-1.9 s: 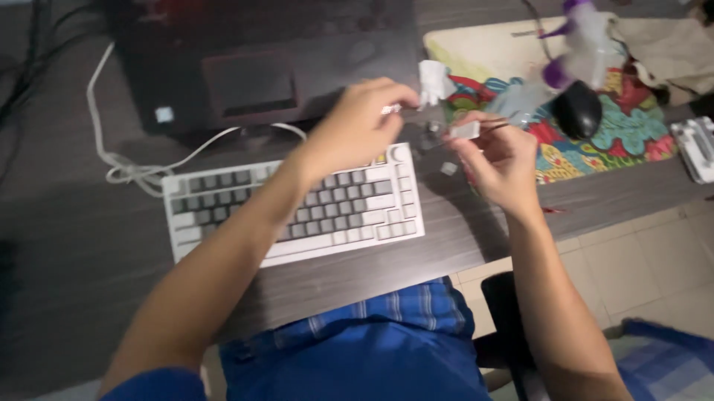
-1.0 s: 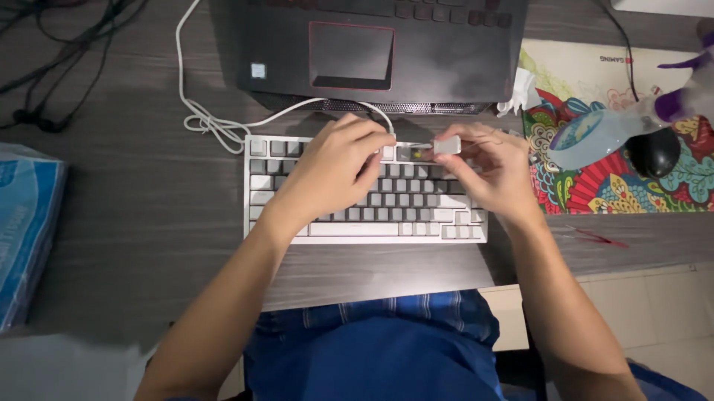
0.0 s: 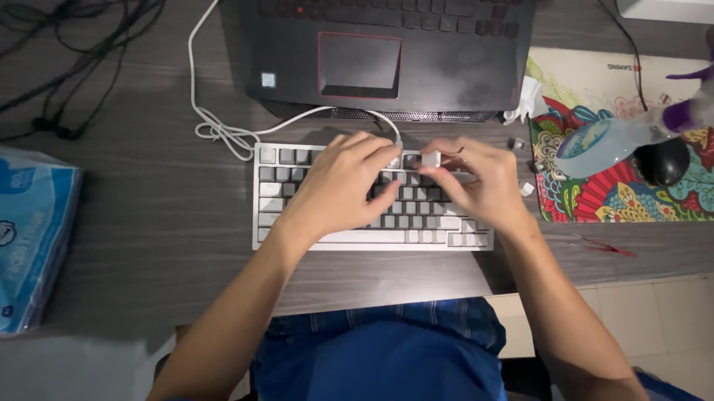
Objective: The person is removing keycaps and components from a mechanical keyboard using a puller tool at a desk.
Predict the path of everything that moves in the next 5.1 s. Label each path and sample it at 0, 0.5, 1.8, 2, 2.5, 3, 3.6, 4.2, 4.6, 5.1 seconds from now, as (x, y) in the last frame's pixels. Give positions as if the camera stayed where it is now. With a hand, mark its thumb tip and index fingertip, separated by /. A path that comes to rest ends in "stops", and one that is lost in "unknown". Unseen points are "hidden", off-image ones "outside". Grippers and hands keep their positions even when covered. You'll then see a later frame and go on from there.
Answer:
white-handled wire keycap puller: (431, 159) (434, 153) (578, 155) (606, 170) (621, 172) (440, 140) (427, 155) (426, 154) (420, 152) (407, 153)
gray keycap: (412, 162) (413, 161) (529, 148) (552, 157) hidden hidden hidden hidden hidden hidden
left hand: (395, 186)/(398, 152) (395, 246)/(404, 150) (519, 140)/(536, 140) (540, 148)/(550, 144) (537, 131)/(542, 133) (343, 179)/(351, 159) (346, 186)/(347, 156) (345, 186)/(348, 158) (357, 199)/(359, 161) (363, 250)/(367, 153)
right hand: (424, 169)/(427, 151) (431, 164)/(431, 147) (568, 162)/(581, 142) (595, 176)/(606, 159) (608, 175)/(620, 160) (434, 152)/(435, 129) (420, 163)/(422, 144) (420, 161)/(420, 143) (414, 161)/(413, 145) (399, 163)/(402, 143)

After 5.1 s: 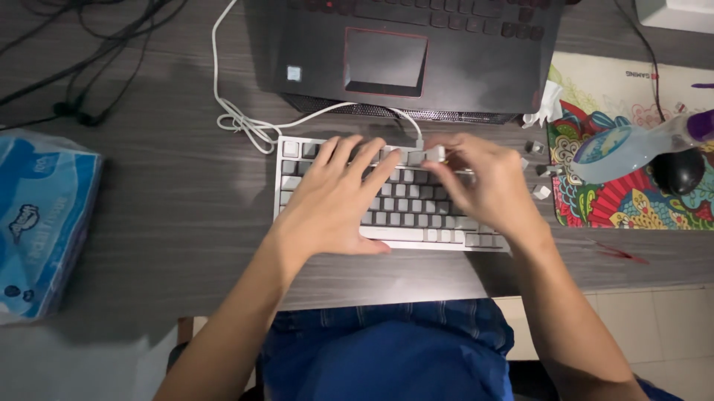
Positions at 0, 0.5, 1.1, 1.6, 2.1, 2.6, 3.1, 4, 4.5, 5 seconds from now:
white-handled wire keycap puller: (435, 154) (509, 136) (581, 173) (583, 175) (449, 154) (428, 159) (424, 159) (572, 157) (603, 171) (459, 150)
white keycap: (415, 157) (467, 140) (530, 163) (521, 129) stops
white keycap: (402, 158) (402, 158) (402, 158) (402, 158) (402, 158) (402, 160) (403, 160) (516, 151) (529, 192) (529, 192)
left hand: (384, 250)/(394, 153) (394, 249)/(401, 153) (516, 223)/(540, 164) (507, 230)/(516, 168) (395, 218)/(390, 164) (392, 217)/(385, 164) (392, 218)/(386, 163) (484, 207)/(519, 157) (505, 190)/(520, 152) (379, 203)/(380, 157)
right hand: (427, 164)/(431, 144) (498, 144)/(505, 126) (570, 177)/(580, 161) (569, 180)/(582, 163) (444, 163)/(446, 144) (418, 169)/(424, 147) (418, 167)/(420, 151) (559, 162)/(572, 148) (589, 176)/(604, 162) (439, 154)/(441, 145)

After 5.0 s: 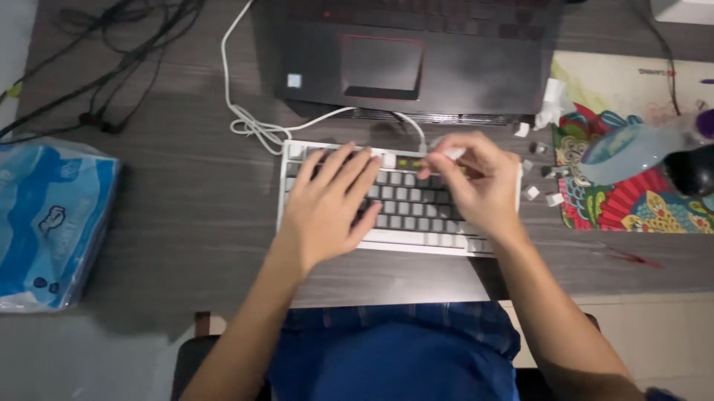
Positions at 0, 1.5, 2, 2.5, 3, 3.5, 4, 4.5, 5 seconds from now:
white-handled wire keycap puller: (452, 153) (405, 156) (407, 160) (440, 144) (490, 143) (431, 156) (395, 157) (382, 159) (384, 156)
white keycap: (388, 162) (388, 162) (388, 164) (411, 152) hidden hidden hidden hidden hidden
left hand: (376, 205)/(375, 160) (388, 187)/(384, 153) (382, 251)/(380, 154) (383, 249)/(379, 148) (449, 203)/(449, 149) (358, 190)/(357, 157) (354, 204)/(353, 167) stops
right hand: (433, 157)/(435, 148) (400, 156)/(400, 153) (416, 148)/(411, 157) (430, 134)/(425, 139) (521, 130)/(507, 137) (449, 148)/(443, 152) (407, 149)/(403, 156) (384, 155)/(382, 161) (389, 142)/(384, 151)

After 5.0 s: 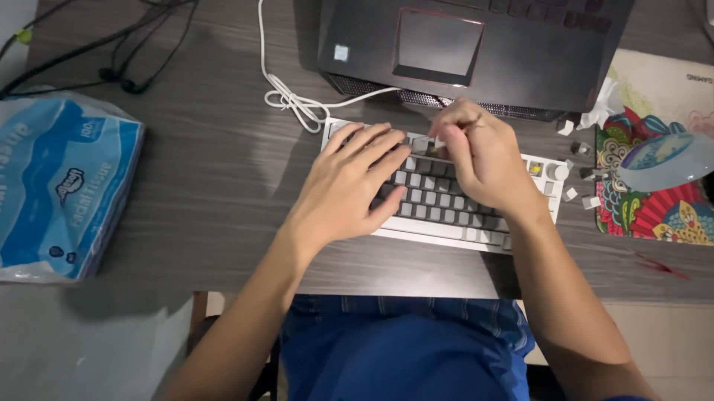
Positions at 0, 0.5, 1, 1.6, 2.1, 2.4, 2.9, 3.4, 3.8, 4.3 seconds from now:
white-handled wire keycap puller: (440, 141) (475, 152) (477, 154) (439, 138) (425, 138) (432, 145) (419, 143) (410, 129) (511, 138) (641, 171)
white keycap: (419, 144) (441, 156) (435, 190) (435, 190) (435, 190) (435, 190) (435, 190) (435, 190) (435, 190) hidden
gray keycap: hidden hidden (399, 142) (399, 142) (399, 142) (399, 142) (399, 142) (396, 140) (454, 143) (578, 154)
left hand: (401, 189)/(404, 150) (409, 198)/(429, 165) (406, 186)/(426, 158) (373, 168)/(379, 147) (372, 170)/(381, 148) (371, 170)/(381, 149) (373, 171)/(383, 149) (374, 170)/(381, 145) (416, 155)/(425, 120) (584, 166)/(587, 153)
right hand: (448, 126)/(439, 136) (496, 139)/(487, 151) (495, 142)/(486, 152) (454, 130)/(447, 134) (438, 131)/(431, 134) (445, 143)/(437, 145) (432, 136)/(430, 142) (404, 131)/(411, 127) (541, 129)/(523, 131) (687, 169)/(660, 162)

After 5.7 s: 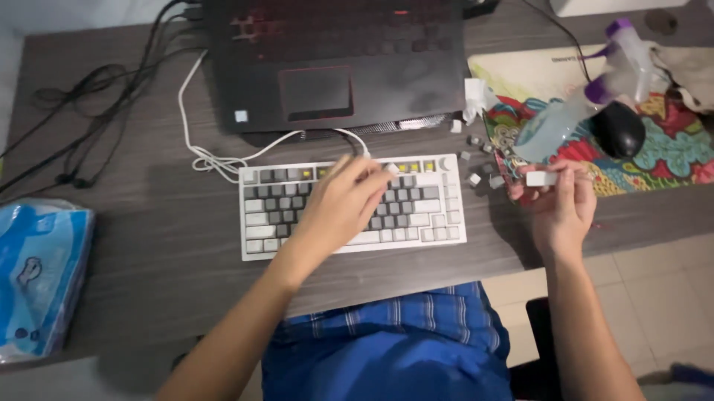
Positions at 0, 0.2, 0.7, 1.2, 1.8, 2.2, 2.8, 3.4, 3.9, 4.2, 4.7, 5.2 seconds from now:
white-handled wire keycap puller: (541, 178) (567, 176) (569, 164) (574, 165) (561, 160) (566, 154) (577, 157) (491, 155) (419, 161) (410, 166) (401, 165) (353, 167)
white keycap: (392, 169) (443, 157) hidden hidden hidden hidden hidden hidden hidden hidden hidden hidden
left hand: (382, 189)/(387, 175) (446, 160)/(456, 142) (427, 157)/(441, 143) (405, 164)/(413, 158) (490, 127)/(501, 126) (487, 125)/(486, 120) (482, 127)/(507, 115) (451, 187)/(454, 143) (387, 181)/(393, 162) (384, 196)/(385, 170) (372, 195)/(376, 169) (333, 185)/(333, 164)
right hand: (571, 171)/(553, 171) (601, 169)/(583, 166) (602, 154)/(582, 153) (604, 157)/(587, 155) (586, 146)/(570, 148) (592, 142)/(578, 143) (603, 147)/(587, 147) (511, 139)/(503, 139) (407, 170)/(413, 153) (401, 180)/(407, 160) (388, 182)/(395, 162) (365, 164)/(367, 155)

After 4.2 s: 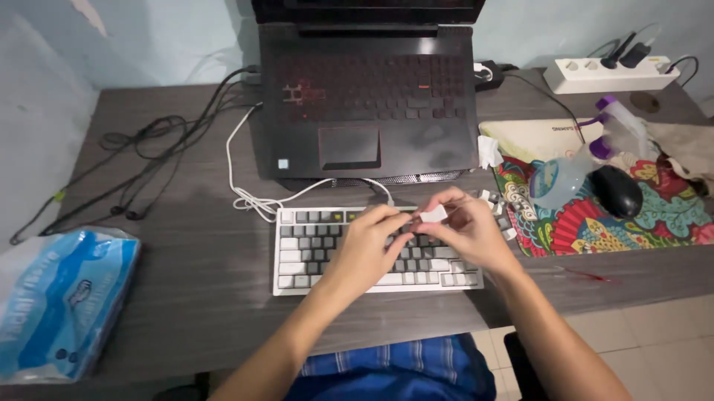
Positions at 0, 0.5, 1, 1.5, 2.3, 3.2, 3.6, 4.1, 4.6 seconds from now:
white-handled wire keycap puller: (433, 214) (425, 212) (384, 212) (348, 206) (334, 201) (342, 191) (321, 202) (314, 213) (335, 204)
gray keycap: (326, 216) (326, 216) hidden hidden hidden (342, 201) (323, 210) (299, 225) (271, 236)
left hand: (412, 238)/(413, 216) (400, 237)/(404, 215) (366, 227)/(367, 209) (335, 223)/(336, 205) (327, 246)/(320, 201) (303, 208)/(307, 188) (300, 211)/(306, 198) (283, 235)/(287, 222) (264, 233)/(260, 211)
right hand: (424, 225)/(430, 209) (413, 227)/(419, 210) (394, 210)/(396, 202) (350, 206)/(356, 203) (327, 207)/(332, 199) (350, 187)/(355, 180) (329, 204)/(333, 194) (320, 215)/(323, 209) (336, 206)/(340, 201)

